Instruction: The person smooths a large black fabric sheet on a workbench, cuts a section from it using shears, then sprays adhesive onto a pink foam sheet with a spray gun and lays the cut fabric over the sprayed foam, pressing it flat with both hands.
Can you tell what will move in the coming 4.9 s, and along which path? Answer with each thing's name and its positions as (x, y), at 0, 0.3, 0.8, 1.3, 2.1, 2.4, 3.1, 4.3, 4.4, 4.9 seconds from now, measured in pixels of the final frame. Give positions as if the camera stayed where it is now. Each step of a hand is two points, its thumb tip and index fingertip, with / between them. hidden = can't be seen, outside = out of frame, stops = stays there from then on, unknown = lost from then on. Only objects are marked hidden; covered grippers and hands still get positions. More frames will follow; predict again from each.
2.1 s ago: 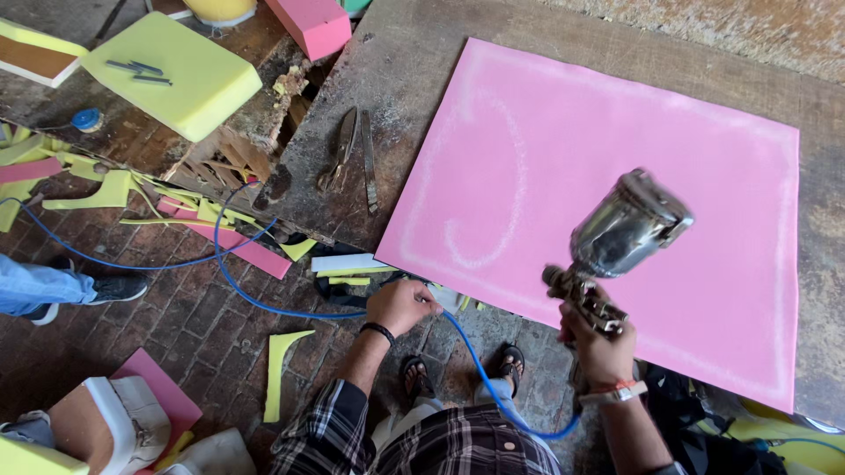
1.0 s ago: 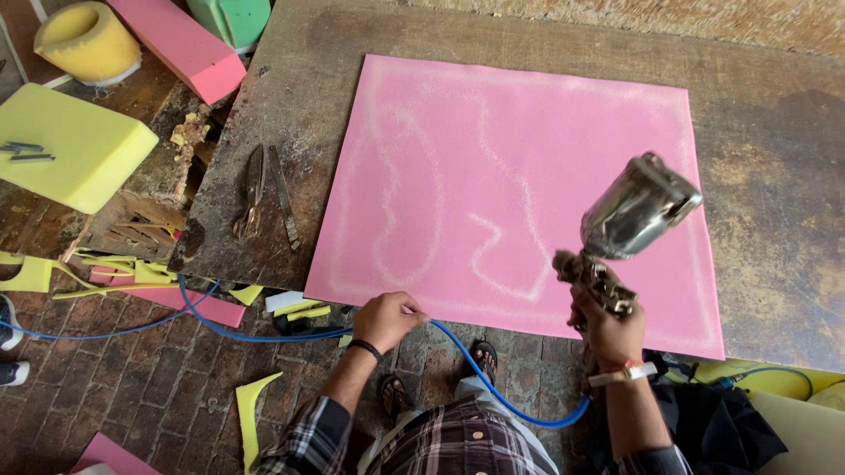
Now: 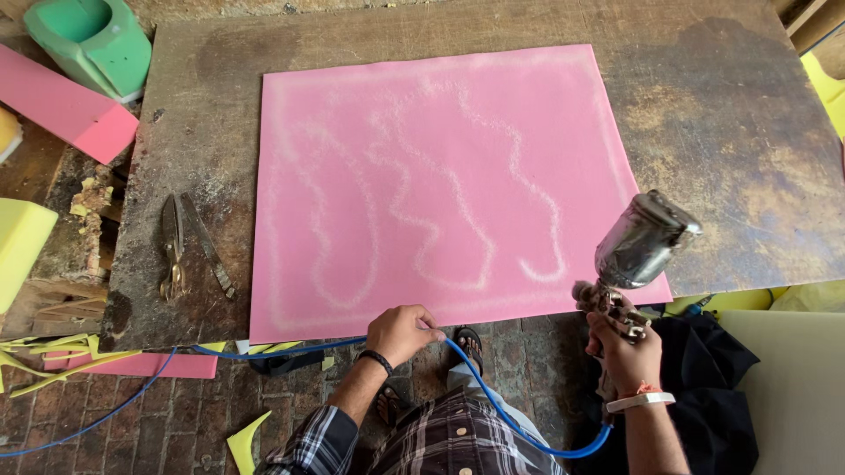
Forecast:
metal spray gun: (631, 264) (643, 185) (745, 188) (739, 254) (744, 254) (616, 272) (410, 155) (571, 234) (583, 247) (575, 189)
blue air hose: (445, 339) (411, 309) (438, 311) (452, 321) (455, 327) (441, 347) (288, 346) (387, 350) (402, 356) (379, 338)
left hand: (442, 336)/(431, 332) (409, 308)/(400, 309) (441, 308)/(432, 307) (462, 314)/(453, 310) (463, 320)/(454, 316) (437, 343)/(425, 337) (243, 372)/(239, 372) (368, 351)/(359, 344) (385, 354)/(375, 345) (359, 337)/(350, 336)
right hand: (593, 312)/(600, 291) (588, 242)/(599, 218) (665, 237)/(678, 223) (662, 294)/(665, 287) (668, 297)/(677, 282) (583, 323)/(586, 304) (391, 218)/(401, 190) (542, 288)/(547, 269) (558, 297)/(563, 280) (540, 248)/(550, 226)

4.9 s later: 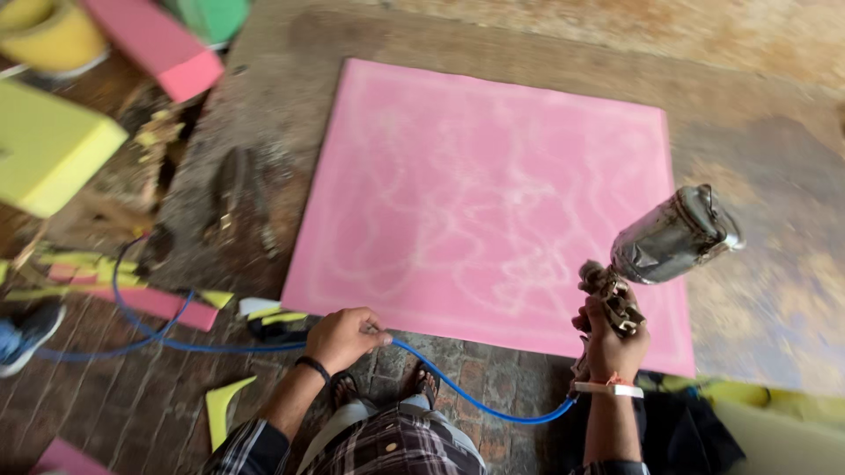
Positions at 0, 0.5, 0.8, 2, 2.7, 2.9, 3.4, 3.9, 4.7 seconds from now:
metal spray gun: (650, 257) (313, 166) (159, 121) (138, 65) (137, 54) (137, 54) (137, 54) hidden hidden
blue air hose: (392, 340) (219, 338) (107, 362) (205, 275) (132, 332) stops
left hand: (387, 338)/(377, 334) (163, 340)/(160, 333) (87, 363)/(89, 357) (109, 259)/(115, 254) (124, 297)/(133, 284) (155, 332)/(168, 317) (265, 393)/(280, 377) outside outside
right hand: (591, 301)/(603, 282) (314, 227)/(320, 204) (180, 187)/(195, 167) (152, 117)/(182, 112) (188, 231)/(196, 225) (224, 280)/(232, 273) (354, 394)/(363, 386) outside outside

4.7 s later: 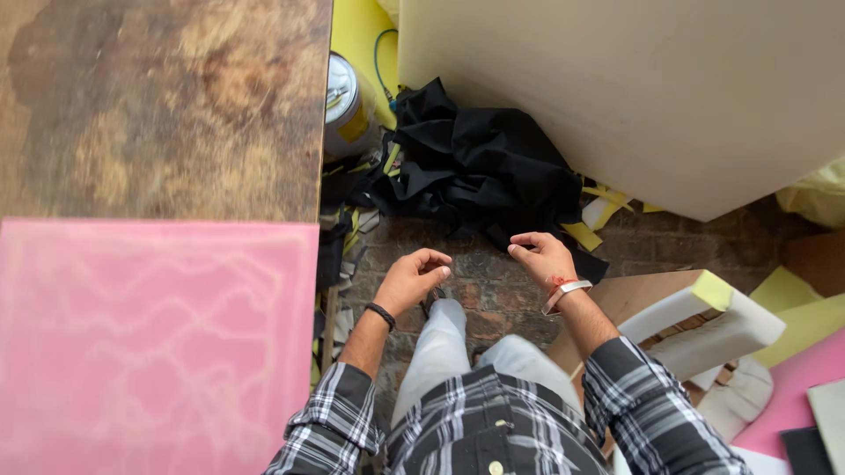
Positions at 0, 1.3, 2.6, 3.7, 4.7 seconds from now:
black fabric sheet: (482, 165) (459, 184) (384, 254) (399, 227) (433, 257)
left hand: (447, 272)/(448, 262) (444, 216)/(422, 210) (433, 466)/outside outside (412, 474)/outside
right hand: (512, 249)/(515, 241) (506, 217)/(503, 214) (258, 166)/(229, 179) (370, 216)/(297, 168) (418, 161)/(396, 170)

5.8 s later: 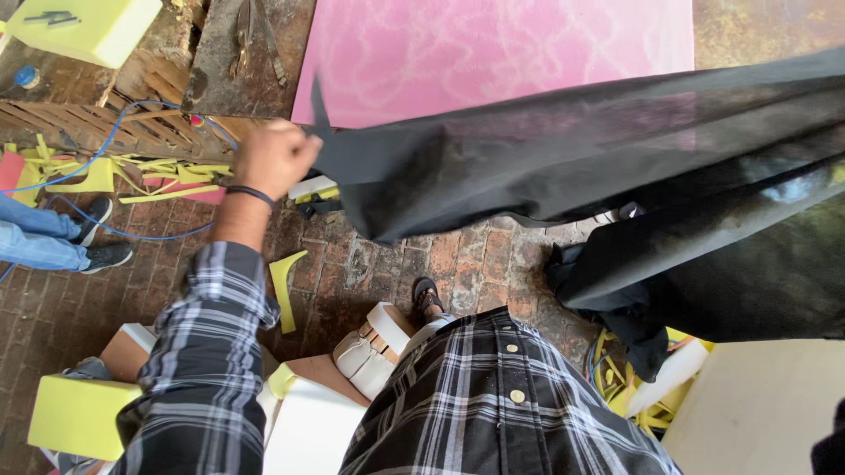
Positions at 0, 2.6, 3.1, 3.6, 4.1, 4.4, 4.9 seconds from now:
black fabric sheet: (607, 178) outside (490, 64) (479, 67) (465, 62) (491, 66) (491, 66)
left hand: (308, 142)/(293, 149) outside outside outside outside outside (315, 143)/(308, 126)

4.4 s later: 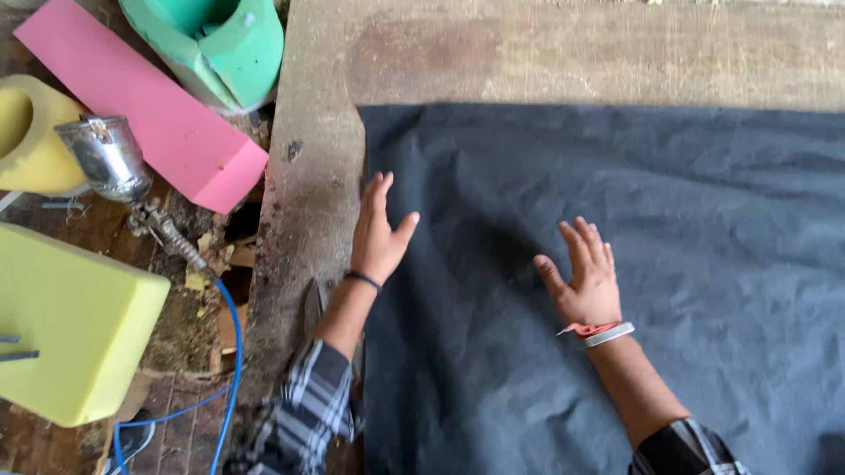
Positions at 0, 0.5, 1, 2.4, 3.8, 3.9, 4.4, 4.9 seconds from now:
black fabric sheet: (607, 284) (607, 284) (654, 324) (683, 331) (623, 272) (617, 266) (609, 278) (635, 286)
left hand: (414, 216)/(387, 173) (412, 412)/(399, 384) (405, 466)/(402, 441) (385, 424)/(373, 413) (384, 265)/(340, 251) (381, 237)/(340, 225) (425, 252)/(392, 211) (438, 204)/(453, 194)
right hand: (538, 262)/(565, 225) (534, 424)/(545, 398) outside/(524, 473) outside (560, 268)/(593, 229) (540, 259)/(573, 219) (470, 256)/(492, 210) (477, 266)/(499, 219)

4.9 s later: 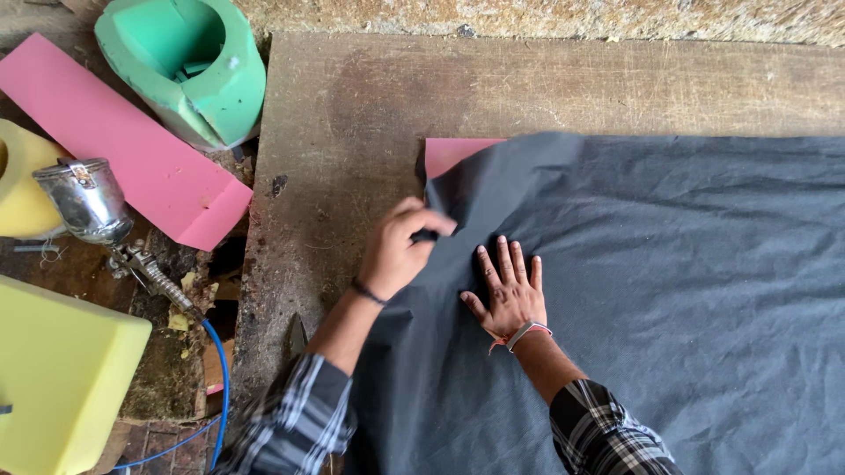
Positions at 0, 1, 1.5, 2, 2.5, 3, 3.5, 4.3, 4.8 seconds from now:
black fabric sheet: (614, 303) (633, 337) (581, 294) (547, 276) (545, 279) (569, 302) stops
left hand: (424, 236)/(438, 226) (542, 221)/(550, 220) (475, 212)/(472, 185) (379, 137)/(367, 130) (375, 164)/(353, 157) (355, 235)/(349, 234) (398, 325)/(397, 317) outside outside/(711, 447)
right hand: (463, 293)/(483, 246) (608, 287)/(662, 260) (603, 163)/(665, 137) (566, 169)/(611, 136) (411, 183)/(425, 137) (494, 258)/(509, 216) (468, 341)/(482, 297) outside outside

